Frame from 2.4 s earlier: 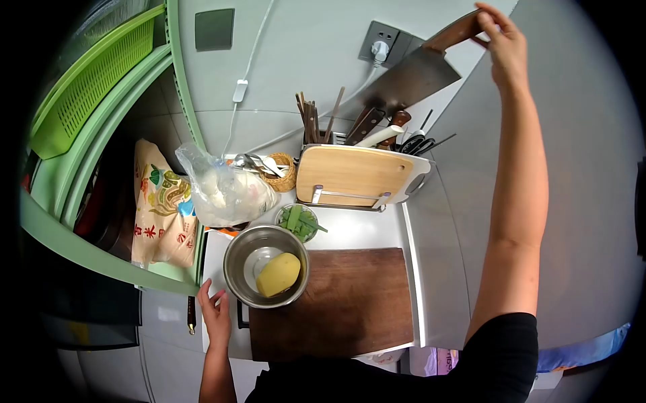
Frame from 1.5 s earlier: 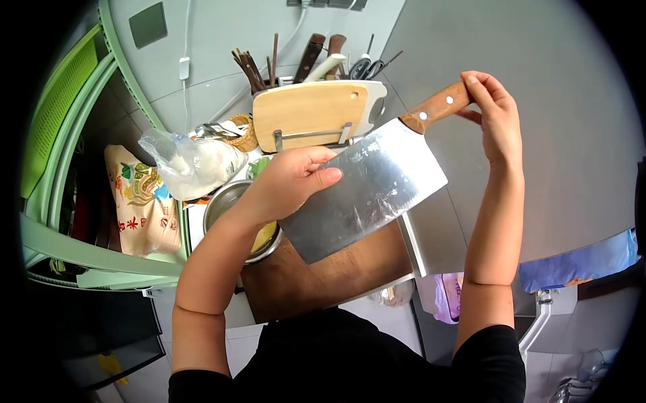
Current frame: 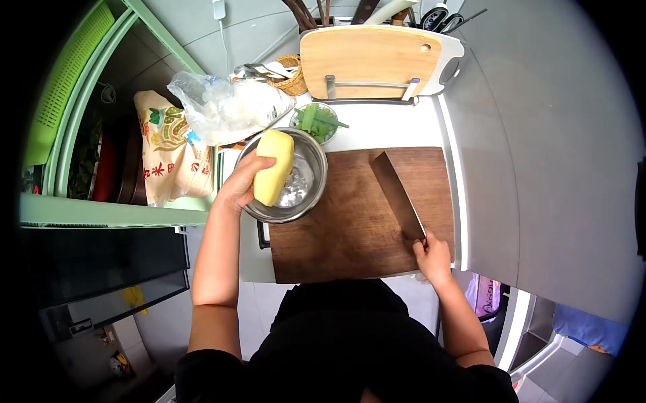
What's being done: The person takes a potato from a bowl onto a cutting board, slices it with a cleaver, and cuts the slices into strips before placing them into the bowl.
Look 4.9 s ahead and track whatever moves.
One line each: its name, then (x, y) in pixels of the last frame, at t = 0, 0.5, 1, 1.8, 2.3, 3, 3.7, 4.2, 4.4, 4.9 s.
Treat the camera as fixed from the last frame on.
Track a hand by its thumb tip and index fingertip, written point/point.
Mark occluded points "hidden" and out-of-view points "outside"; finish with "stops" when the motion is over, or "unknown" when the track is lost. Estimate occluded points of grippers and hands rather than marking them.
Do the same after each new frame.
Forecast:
steel cleaver with wooden handle: (400, 198) (400, 198) (397, 204) (377, 238) (383, 238) (373, 235) (377, 242) (366, 224) (370, 227) (377, 237)
peeled potato: (273, 167) (326, 194) (359, 237) (355, 239) stops
left hand: (274, 159)/(281, 148) (321, 218)/(329, 164) (356, 246)/(382, 227) (361, 251)/(374, 246) (366, 249)/(381, 244) (363, 255)/(377, 251) (368, 255)/(381, 241) (370, 249)/(383, 242) (367, 251)/(381, 245) (367, 252)/(378, 247)
right hand: (417, 242)/(419, 232) (418, 242)/(417, 233) (416, 247)/(412, 233) (418, 273)/(414, 251) (421, 272)/(415, 252) (415, 269)/(408, 244) (417, 273)/(413, 250) (403, 255)/(399, 233) (410, 260)/(407, 237) (419, 271)/(414, 247)

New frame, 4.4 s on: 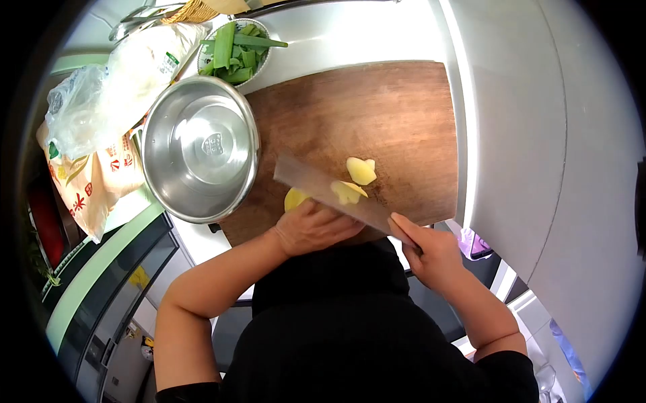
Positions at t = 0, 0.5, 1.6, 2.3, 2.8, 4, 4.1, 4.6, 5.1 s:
steel cleaver with wooden handle: (340, 197) (352, 210) (342, 207) (332, 187) (340, 210) (323, 190) (323, 186) (331, 209) (335, 210)
right hand: (401, 244)/(395, 214) (412, 256)/(406, 227) (406, 250)/(399, 222) (391, 227)/(385, 203) (407, 251)/(402, 225) (388, 233)/(382, 208) (382, 228)/(378, 203) (402, 254)/(394, 226) (404, 256)/(397, 227)

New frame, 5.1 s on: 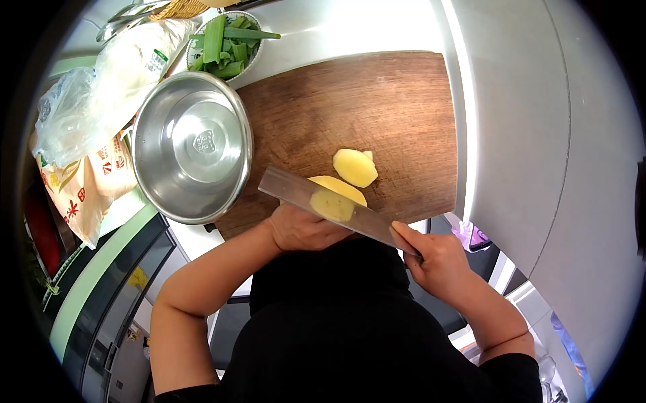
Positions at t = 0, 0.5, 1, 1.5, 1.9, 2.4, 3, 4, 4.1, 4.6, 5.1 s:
steel cleaver with wooden handle: (333, 207) (322, 179) (329, 204) (341, 206) (335, 210) (331, 206) (325, 180) (336, 210) (338, 210) (338, 207) (324, 185)
left hand: (345, 229)/(355, 218) (342, 221)/(354, 215) (343, 228)/(352, 220) (342, 231)/(352, 222) (345, 231)/(355, 220) (343, 229)/(352, 221) (345, 229)/(353, 221) (340, 232)/(347, 225) (340, 230)/(346, 225) (339, 229)/(341, 228) (340, 228)/(348, 223)
right hand: (405, 252)/(397, 223) (385, 222)/(379, 199) (402, 251)/(393, 223) (407, 252)/(399, 224) (406, 257)/(398, 230) (400, 248)/(396, 224) (380, 224)/(373, 201) (405, 259)/(398, 232) (404, 259)/(398, 232) (402, 255)/(395, 229) (381, 226)/(375, 205)

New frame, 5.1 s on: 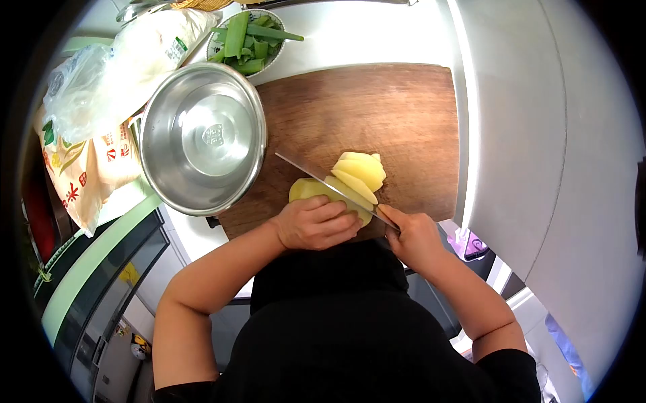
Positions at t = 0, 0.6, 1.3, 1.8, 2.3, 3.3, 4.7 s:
steel cleaver with wooden handle: (333, 186) (340, 206) (347, 212) (334, 193) (344, 197) (338, 197) (379, 207)
right hand: (386, 228)/(382, 208) (401, 255)/(394, 231) (407, 261)/(402, 235) (392, 239)/(384, 217) (400, 251)/(392, 227) (391, 245)/(388, 223) (419, 257)/(411, 239)

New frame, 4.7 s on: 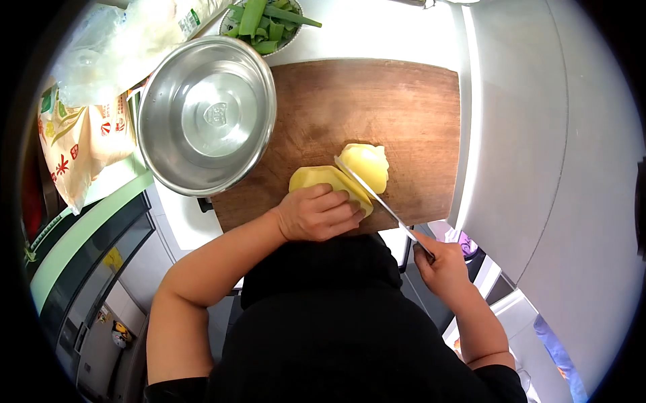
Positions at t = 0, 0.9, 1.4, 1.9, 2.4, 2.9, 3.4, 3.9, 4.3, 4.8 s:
steel cleaver with wooden handle: (378, 200) (353, 203) (347, 201) (343, 167) (348, 194) (345, 199) (357, 183) (341, 196) (341, 198) (346, 168)
right hand: (416, 253)/(409, 235) (405, 254)/(399, 231) (397, 251)/(395, 227) (385, 220)/(380, 201) (397, 249)/(392, 227) (399, 250)/(393, 227) (396, 239)/(391, 216) (399, 248)/(391, 227) (395, 249)/(395, 224) (389, 221)/(383, 199)

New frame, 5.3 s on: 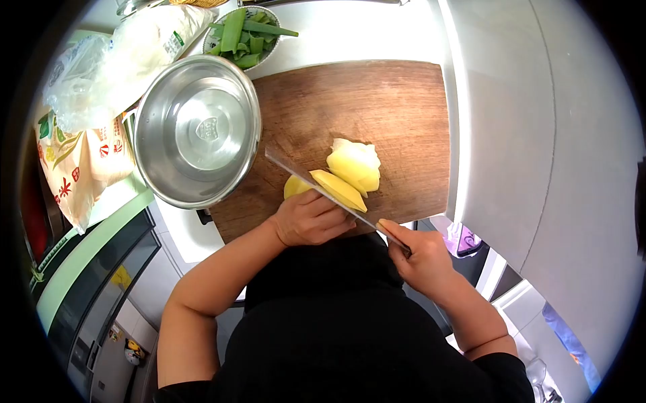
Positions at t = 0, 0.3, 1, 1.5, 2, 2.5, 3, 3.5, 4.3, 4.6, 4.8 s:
steel cleaver with wooden handle: (330, 195) (360, 200) (345, 205) (320, 182) (336, 179) (327, 209) (334, 212) (331, 207) (319, 180) (333, 168) (335, 168)
left hand: (349, 221)/(349, 215) (348, 220)/(347, 216) (345, 222)/(346, 218) (346, 220)/(350, 215) (340, 223)/(351, 217) (344, 223)/(357, 204) (341, 226)/(359, 208) (337, 226)/(352, 211) (347, 223)/(352, 217) stops
right hand: (390, 246)/(383, 225) (407, 243)/(397, 226) (399, 252)/(390, 232) (373, 232)/(372, 205) (384, 235)/(379, 216) (395, 252)/(393, 227) (399, 260)/(397, 232) (394, 251)/(392, 231) (373, 221)/(368, 203) (380, 217)/(378, 203) (379, 223)/(375, 193)

